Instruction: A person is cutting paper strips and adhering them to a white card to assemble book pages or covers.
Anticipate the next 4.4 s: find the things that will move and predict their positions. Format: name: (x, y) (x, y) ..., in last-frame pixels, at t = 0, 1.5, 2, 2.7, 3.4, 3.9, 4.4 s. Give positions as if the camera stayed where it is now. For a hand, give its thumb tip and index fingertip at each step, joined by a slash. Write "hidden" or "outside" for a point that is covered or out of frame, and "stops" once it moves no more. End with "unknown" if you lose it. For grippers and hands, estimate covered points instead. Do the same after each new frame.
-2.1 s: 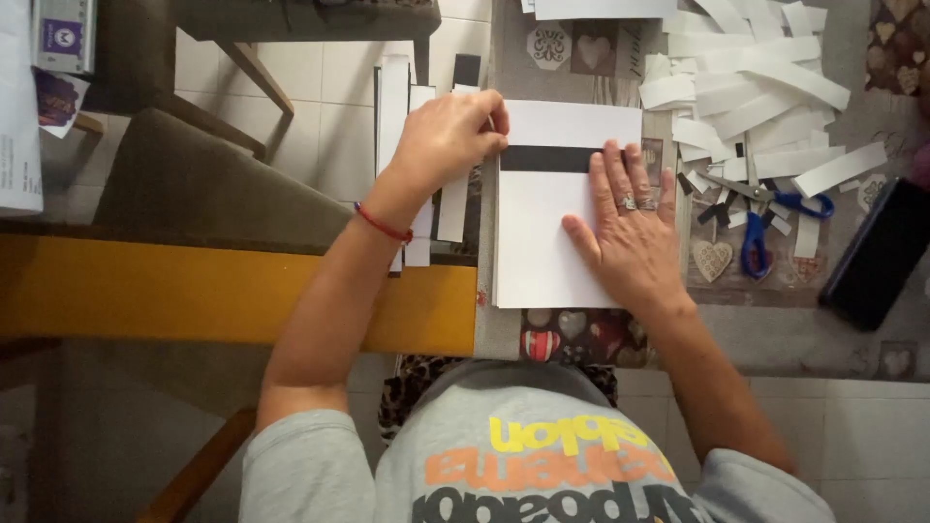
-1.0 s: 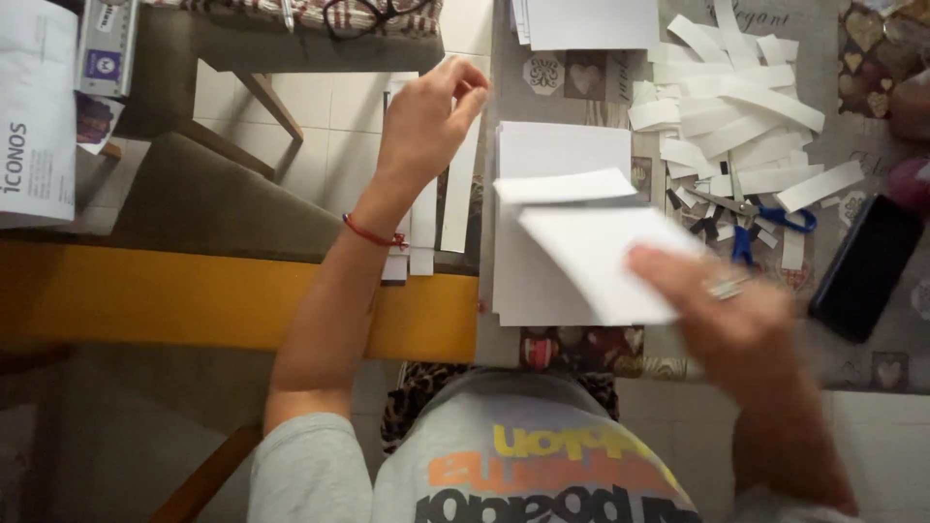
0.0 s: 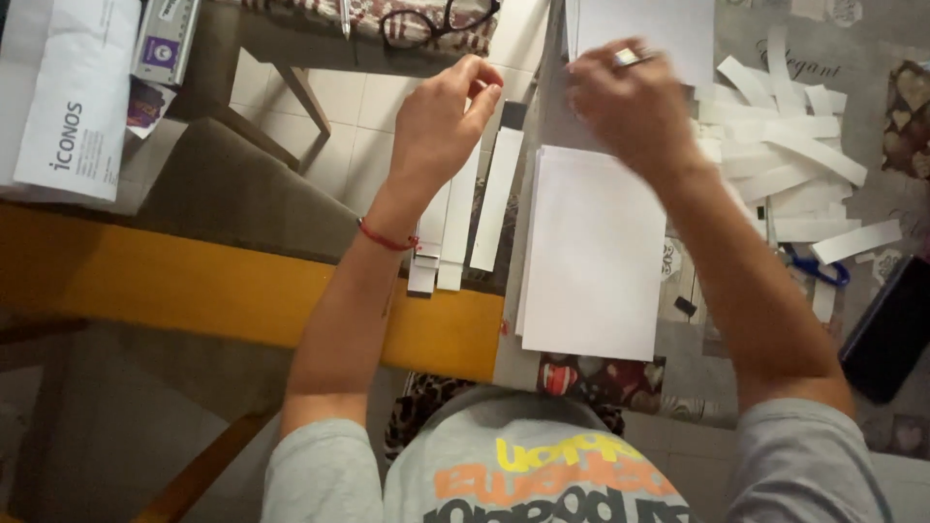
black adhesive strip with white backing: (496, 199) (585, 188) (633, 215) (618, 222) stops
left hand: (496, 88)/(495, 91) (593, 183)/(607, 150) (581, 189)/(589, 180) (537, 181)/(550, 139) (541, 179)/(553, 146) (539, 178)/(551, 147) (545, 174)/(555, 143)
right hand: (574, 78)/(577, 76) (620, 117)/(616, 114) (694, 236)/(689, 245) (681, 226)/(680, 239) stops

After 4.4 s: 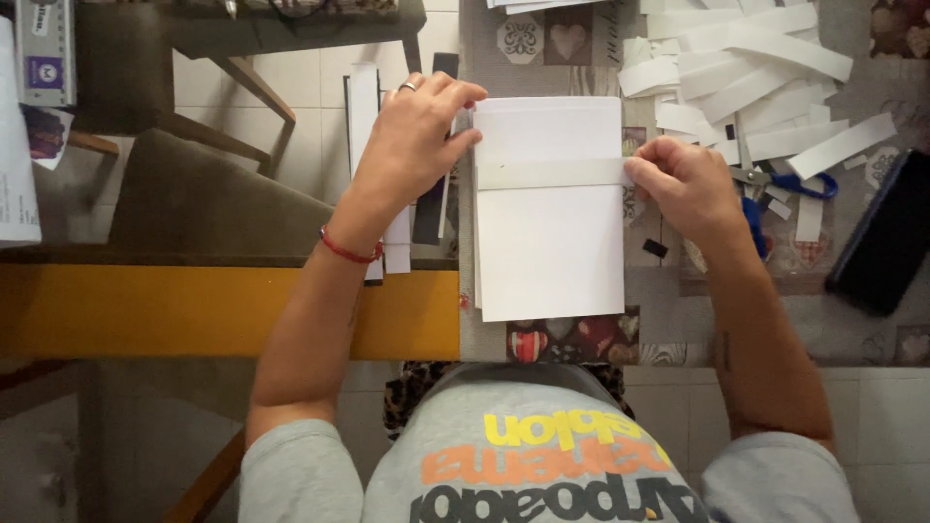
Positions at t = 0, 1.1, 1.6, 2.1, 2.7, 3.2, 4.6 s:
black adhesive strip with white backing: (559, 173) (658, 144) (675, 138) (684, 137) (695, 131) (682, 143) (688, 137)
blue-handled scissors: (764, 180) (754, 205) (789, 209) (761, 220) (782, 220) (750, 219) (785, 202)
left hand: (477, 135)/(481, 98) (718, 135)/(700, 144) (747, 134)/(725, 138) (755, 130)/(736, 135) (759, 116)/(740, 122) (764, 140)/(747, 141) (771, 134)/(752, 135)
right hand: (633, 166)/(631, 181) (771, 243)/(795, 193) (782, 254)/(810, 229) (718, 262)/(710, 231) (749, 261)/(734, 236) (701, 262)/(700, 237) (731, 235)/(765, 221)

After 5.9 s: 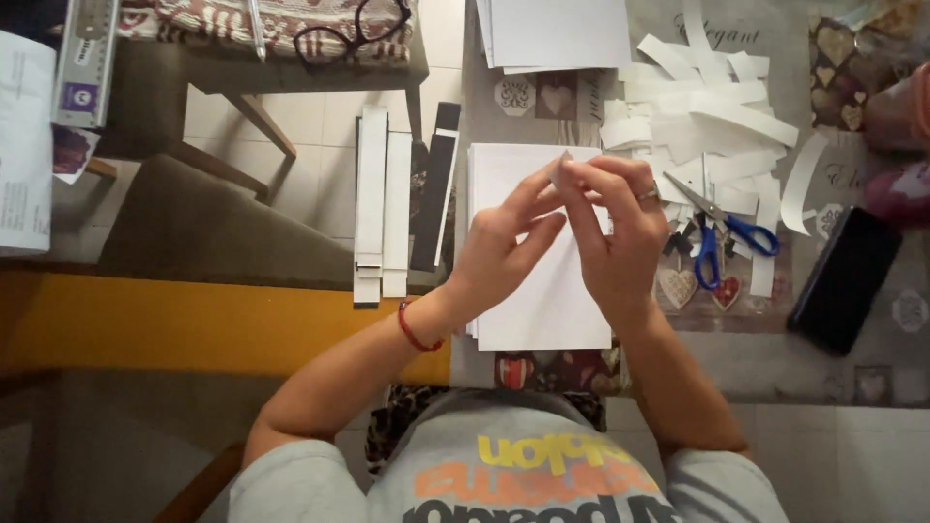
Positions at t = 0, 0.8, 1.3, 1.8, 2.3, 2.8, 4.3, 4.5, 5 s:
black adhesive strip with white backing: (564, 174) (578, 177) (582, 178) (580, 178) (579, 178) (583, 178) (498, 121) (505, 122) (532, 155)
left hand: (560, 218)/(563, 159) (586, 250)/(580, 160) (582, 250)/(580, 163) (584, 253)/(583, 165) (582, 251)/(582, 165) (577, 243)/(582, 167) (458, 144)/(466, 143) (457, 148)/(468, 147) (494, 173)/(501, 166)
right hand: (561, 180)/(568, 162) (577, 186)/(584, 180) (585, 185)/(589, 175) (580, 185)/(590, 175) (578, 185)/(590, 174) (583, 185)/(586, 185) (566, 368)/(563, 284) (564, 339)/(559, 278) (623, 253)/(587, 222)

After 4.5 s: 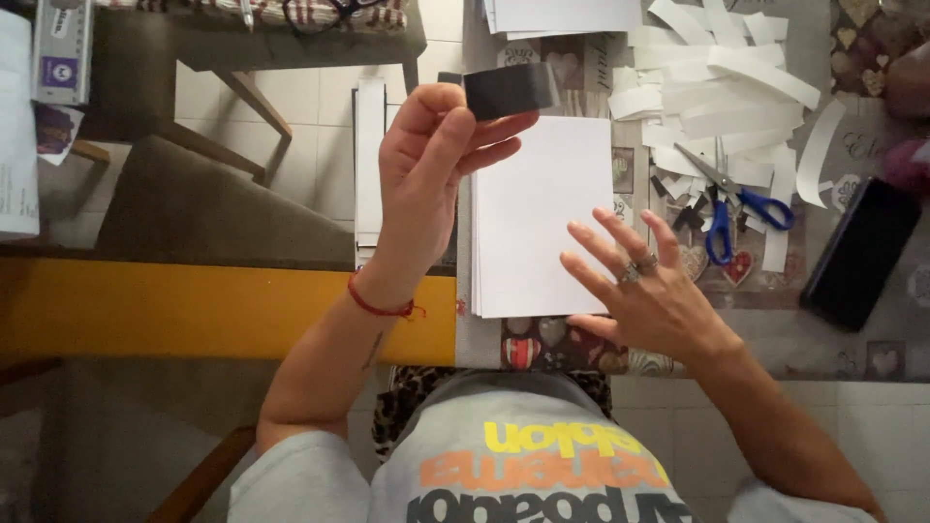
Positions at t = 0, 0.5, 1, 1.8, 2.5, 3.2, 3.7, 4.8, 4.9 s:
black adhesive strip with white backing: (510, 90) (539, 126) (629, 201) (569, 155) (549, 162) stops
left hand: (459, 120)/(470, 118) (498, 147)/(506, 138) (536, 185)/(559, 180) (496, 154)/(516, 154) (489, 148)/(490, 154) (483, 141)/(485, 137) (441, 133)/(478, 147) (465, 131)/(480, 146) (464, 131)/(481, 146)
right hand: (570, 319)/(566, 257) (632, 230)/(594, 199) (687, 150)/(610, 156) (633, 154)/(623, 133) (627, 156)/(617, 154) (614, 156)/(622, 139) stops

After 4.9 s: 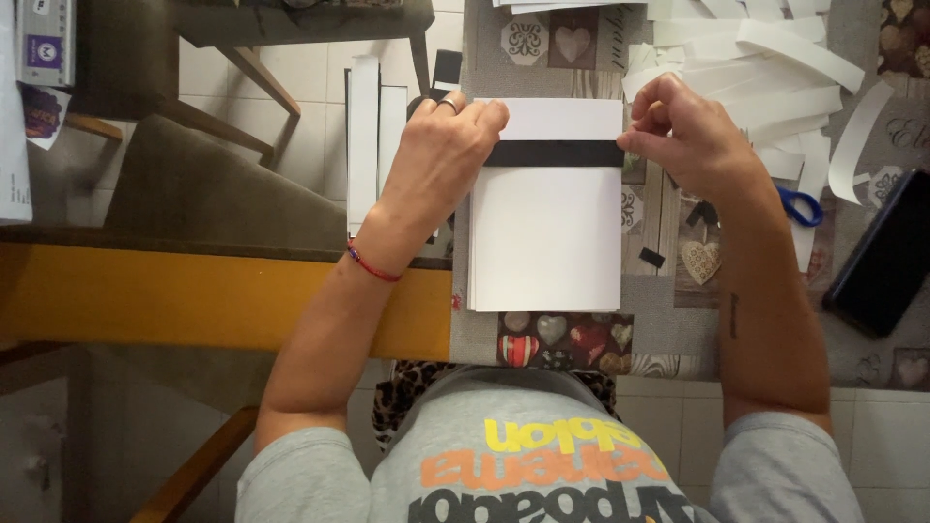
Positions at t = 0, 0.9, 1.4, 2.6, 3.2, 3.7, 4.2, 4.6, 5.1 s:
left hand: (466, 116)/(483, 134) (455, 119)/(483, 135) (447, 125)/(483, 133) (491, 131)/(489, 131) (458, 105)/(447, 103) (459, 140)/(464, 81) (507, 139)/(507, 79) (487, 132)/(489, 79) (489, 155)/(502, 97)
right hand: (623, 141)/(636, 125) (623, 140)/(633, 128) (620, 140)/(631, 126) (558, 182)/(546, 145) (506, 238)/(514, 148) (507, 236)/(511, 153) (524, 234)/(550, 141) (539, 232)/(605, 138) (543, 232)/(604, 138)

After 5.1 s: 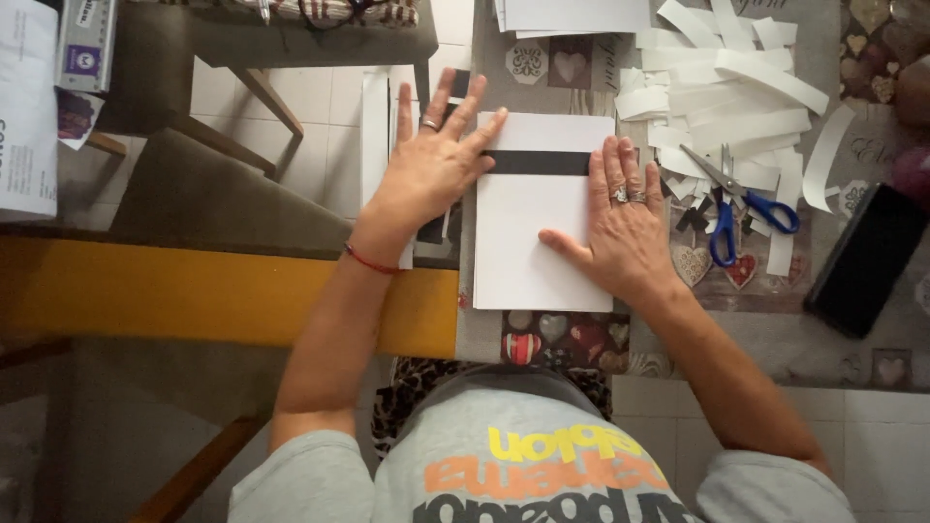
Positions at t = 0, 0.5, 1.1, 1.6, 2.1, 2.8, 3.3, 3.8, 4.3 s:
white card: (545, 212) (545, 212) (544, 211) (541, 225) (556, 240) (546, 234) (657, 67) outside outside
black adhesive strip with white backing: (546, 163) (546, 163) (542, 164) (530, 180) (536, 198) (532, 191) (577, 33) outside outside
white card: hidden hidden hidden hidden (534, 141) (531, 242) (545, 227) stops
left hand: (492, 162)/(504, 110) (521, 176)/(483, 93) (488, 118)/(460, 68) (470, 106)/(457, 67) (471, 107)/(463, 68) (482, 117)/(471, 76) (430, 72)/(438, 39) outside outside
right hand: (542, 233)/(597, 148) (540, 238)/(591, 153) (532, 310)/(535, 264) (536, 305)/(534, 296) (575, 301)/(571, 303) (569, 318)/(569, 339) (791, 96)/(800, 99) outside outside

